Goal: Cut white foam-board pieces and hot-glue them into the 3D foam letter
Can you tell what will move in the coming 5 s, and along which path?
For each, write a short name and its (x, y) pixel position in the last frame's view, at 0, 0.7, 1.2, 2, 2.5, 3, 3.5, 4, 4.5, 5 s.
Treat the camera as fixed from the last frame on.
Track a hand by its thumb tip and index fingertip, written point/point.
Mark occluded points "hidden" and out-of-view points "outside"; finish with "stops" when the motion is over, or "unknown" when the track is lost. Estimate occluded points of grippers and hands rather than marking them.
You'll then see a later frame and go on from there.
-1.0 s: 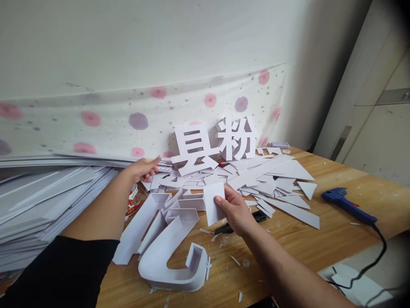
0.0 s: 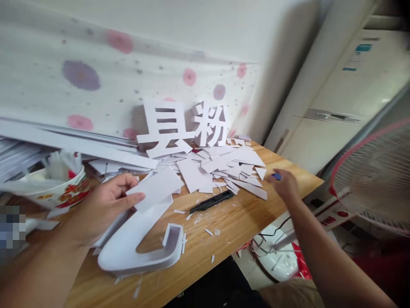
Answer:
short white foam-board piece: (156, 188) (156, 208) (139, 231) (142, 220) (138, 227) (138, 232) (158, 197) stops
blue hot glue gun: (277, 177) (249, 189) (249, 189) hidden hidden hidden hidden hidden hidden hidden
left hand: (148, 192)/(138, 193) (144, 203)/(139, 207) (129, 191)/(129, 218) (126, 197)/(126, 215) (120, 207)/(131, 216) (122, 210)/(116, 236) (126, 189)/(111, 199) (126, 190)/(121, 198) (121, 186)/(119, 191) (102, 183)/(97, 180)
right hand: (266, 177)/(267, 173) (193, 200)/(192, 192) (142, 254)/(159, 244) (137, 230)/(139, 235) (136, 243)/(138, 249) (140, 246)/(130, 246) (154, 207)/(156, 209) (153, 207)/(152, 210) (155, 209)/(154, 208) (154, 209)/(151, 211)

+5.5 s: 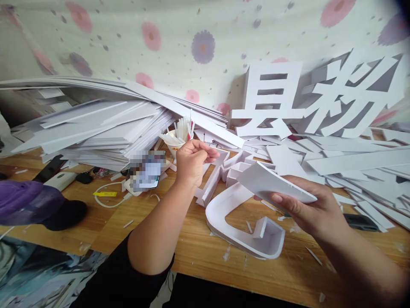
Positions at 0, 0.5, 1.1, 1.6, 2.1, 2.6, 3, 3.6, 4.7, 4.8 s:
left hand: (209, 154)/(207, 149) (207, 144)/(203, 140) (210, 142)/(207, 141) (211, 148)/(208, 144) (213, 148)/(209, 143) (209, 151)/(205, 147) (212, 148)/(206, 143) (209, 151)/(203, 145) (204, 151)/(198, 145) (203, 151)/(198, 145)

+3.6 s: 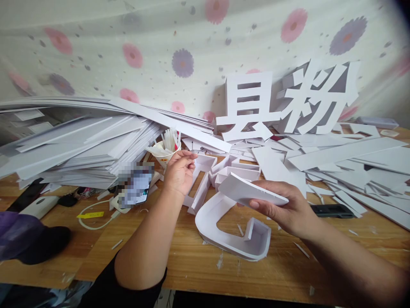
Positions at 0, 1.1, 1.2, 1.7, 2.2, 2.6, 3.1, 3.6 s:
left hand: (194, 160)/(188, 154) (189, 160)/(184, 155) (189, 160)/(183, 155) (187, 166)/(181, 160) (188, 158)/(183, 155) (193, 158)/(186, 156) (197, 159)/(190, 153) (137, 170)/(143, 170)

